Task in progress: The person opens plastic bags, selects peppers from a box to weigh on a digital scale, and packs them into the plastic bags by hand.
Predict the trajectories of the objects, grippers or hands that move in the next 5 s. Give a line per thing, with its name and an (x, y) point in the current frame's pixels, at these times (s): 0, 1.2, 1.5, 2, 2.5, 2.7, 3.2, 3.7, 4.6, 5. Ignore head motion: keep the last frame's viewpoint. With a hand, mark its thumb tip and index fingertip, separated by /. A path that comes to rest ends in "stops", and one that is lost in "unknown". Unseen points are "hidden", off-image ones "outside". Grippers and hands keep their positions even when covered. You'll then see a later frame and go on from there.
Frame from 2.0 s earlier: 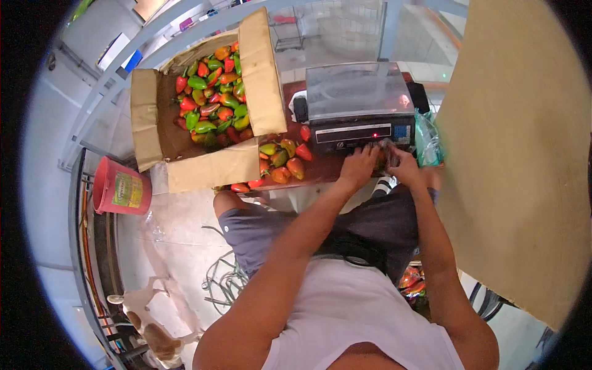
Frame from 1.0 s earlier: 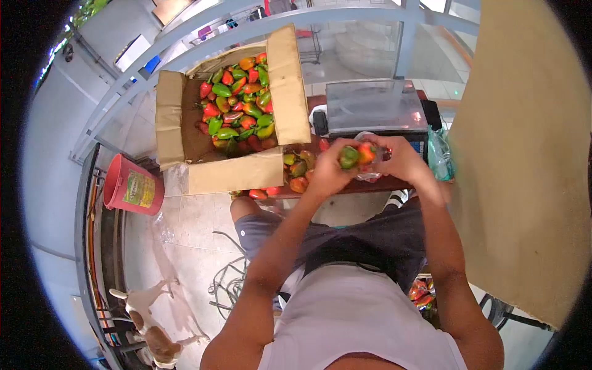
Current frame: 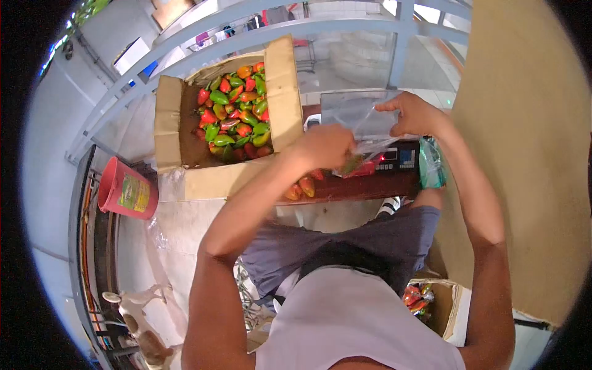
clear plastic bag: (365, 143) (360, 108) (360, 108) (366, 112) (358, 108) (364, 116) (357, 118) stops
handful of green, orange and red peppers: (359, 166) (359, 122) stops
left hand: (343, 154)/(344, 151) (229, 116)/(235, 112) (234, 118)/(228, 107) (368, 110)/(362, 102) (372, 123)/(364, 117) (363, 123)/(360, 120) (234, 141)/(235, 132) (216, 138)/(217, 133) (237, 135)/(238, 138) (236, 139)/(231, 135)
right hand: (396, 136)/(383, 112) (408, 109)/(406, 97) (391, 104)/(390, 91) (367, 109)/(366, 85) (364, 110)/(357, 84) (370, 119)/(366, 90) (435, 190)/(431, 188) (419, 189)/(421, 194) stops

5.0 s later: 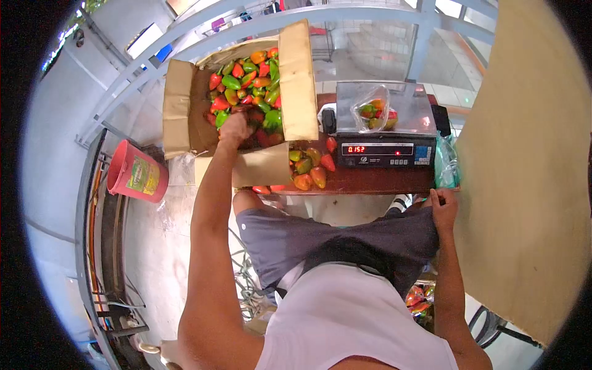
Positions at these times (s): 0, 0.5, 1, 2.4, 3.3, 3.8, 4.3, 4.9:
clear plastic bag: (375, 110) (382, 113) (380, 110) (312, 231) (363, 263) (400, 240) (388, 235) (362, 213)
handful of green, orange and red peppers: (377, 114) (377, 114) (377, 114) (291, 258) (346, 318) (395, 268) (382, 252) (354, 229)
left hand: (247, 125)/(242, 121) (373, 109)/(375, 97) (358, 100)/(372, 97) (321, 236)/(327, 220) (341, 151)/(339, 139) (346, 261)/(347, 250) (357, 213)/(354, 203) (362, 221)/(363, 211)
right hand: (433, 190)/(438, 194) (388, 106)/(385, 87) (390, 108)/(391, 86) (330, 225)/(329, 199) (374, 323)/(357, 334) (400, 259)/(402, 245) (389, 217)/(396, 210) (381, 210)/(383, 206)

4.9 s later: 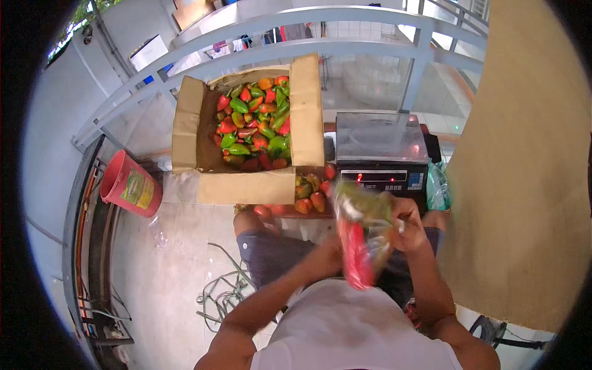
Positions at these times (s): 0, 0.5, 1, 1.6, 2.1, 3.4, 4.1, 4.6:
clear plastic bag: (363, 231) (361, 234) (363, 217) (356, 201) (361, 210) (414, 336) hidden hidden
clear plastic bag: hidden hidden hidden hidden hidden hidden (442, 191) (457, 168)
handful of green, orange and red peppers: (359, 242) (361, 239) (365, 233) (339, 208) (334, 224) (410, 340) hidden hidden
left hand: (365, 236)/(366, 227) (343, 222)/(345, 214) (359, 226)/(358, 229) (371, 223)/(372, 210) (371, 231)/(378, 216) (442, 209)/(445, 209) (438, 189)/(436, 188) (429, 144)/(430, 149)
right hand: (384, 224)/(385, 221) (373, 222)/(379, 220) (369, 233)/(366, 214) (375, 212)/(371, 210) (375, 231)/(373, 227) (412, 333)/(419, 323) (443, 222)/(446, 211) (423, 218)/(436, 201)

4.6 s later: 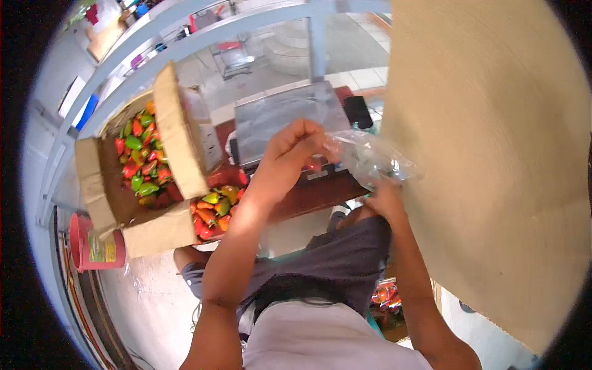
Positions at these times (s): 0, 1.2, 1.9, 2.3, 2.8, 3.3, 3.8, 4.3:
clear plastic bag: (372, 157) (255, 275) (256, 276) (249, 271) (232, 236) (249, 248) (262, 245) (272, 251)
left hand: (319, 135)/(324, 140) (225, 266)/(227, 261) (236, 279)/(235, 281) (242, 301)/(242, 297) (261, 278)/(249, 279) (235, 260)/(232, 263) (262, 261)/(257, 252) (256, 256)/(250, 251)
right hand: (361, 203)/(373, 177) (255, 252)/(257, 245) (264, 251)/(261, 248) (264, 259)/(263, 254) (252, 283)/(258, 279) (267, 259)/(268, 245) (284, 236)/(282, 219) (284, 244)/(289, 239)

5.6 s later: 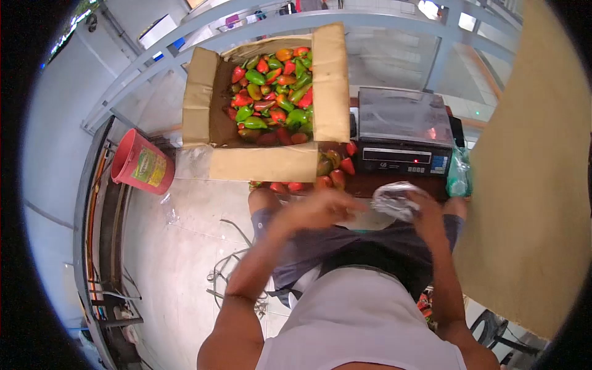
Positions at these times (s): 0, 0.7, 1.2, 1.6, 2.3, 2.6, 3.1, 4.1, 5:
clear plastic bag: (396, 201) (425, 190) (424, 190) (425, 189) (379, 161) (388, 175) (398, 177) (398, 114) (405, 121)
handful of green and red peppers: (302, 109) (302, 109) (304, 100) (304, 111) (340, 108) (386, 172) (398, 176) (397, 117) (396, 125)
left hand: (351, 219)/(362, 211) (284, 104)/(289, 87) (318, 105)/(311, 82) (312, 116)/(310, 102) (312, 117)/(332, 76) (375, 174)/(392, 154) (397, 188)/(400, 174) (304, 78)/(313, 71) (403, 103)/(404, 100)
right hand: (414, 211)/(408, 195) (434, 204)/(440, 191) (433, 204)/(440, 191) (433, 205)/(439, 190) (400, 176)/(400, 152) (397, 178)/(397, 167) (405, 185)/(407, 167) (410, 117)/(409, 100) (419, 117)/(418, 96)

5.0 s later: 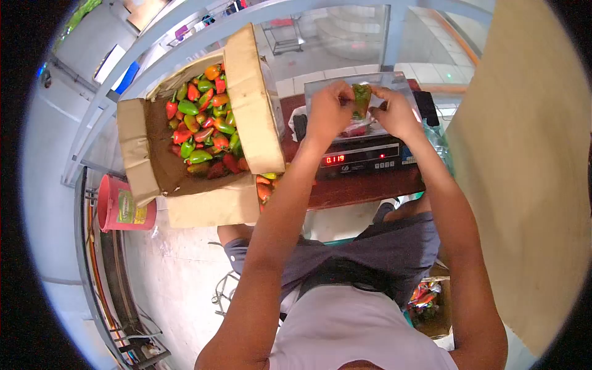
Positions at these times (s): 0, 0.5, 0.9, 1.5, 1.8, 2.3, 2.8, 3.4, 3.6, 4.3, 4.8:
clear plastic bag: (358, 118) (357, 115) (357, 115) (357, 115) (357, 115) (357, 115) (357, 115) (357, 115) (357, 115) (357, 115) (373, 118)
orange-green pepper: (361, 100) (358, 120) (358, 120) (358, 120) (358, 120) (358, 120) (358, 120) (358, 120) (358, 120) (358, 120) hidden
left hand: (348, 102)/(347, 98) (291, 122)/(292, 115) (189, 160)/(184, 152) (187, 155)/(190, 148) (210, 173)/(208, 164) (181, 157)/(179, 143) (179, 158)/(179, 143) (179, 134)/(177, 129) (190, 140)/(190, 133) (200, 118)/(200, 116) (365, 101)/(366, 85)
right hand: (374, 110)/(369, 85) (384, 111)/(376, 90) (403, 153)/(402, 138) (411, 192)/(412, 183) (407, 194)/(409, 186) (409, 193)/(411, 186) (408, 192)/(409, 184) (406, 191)/(409, 184) (408, 192)/(410, 185) (410, 187)/(414, 180) (375, 120)/(377, 100)

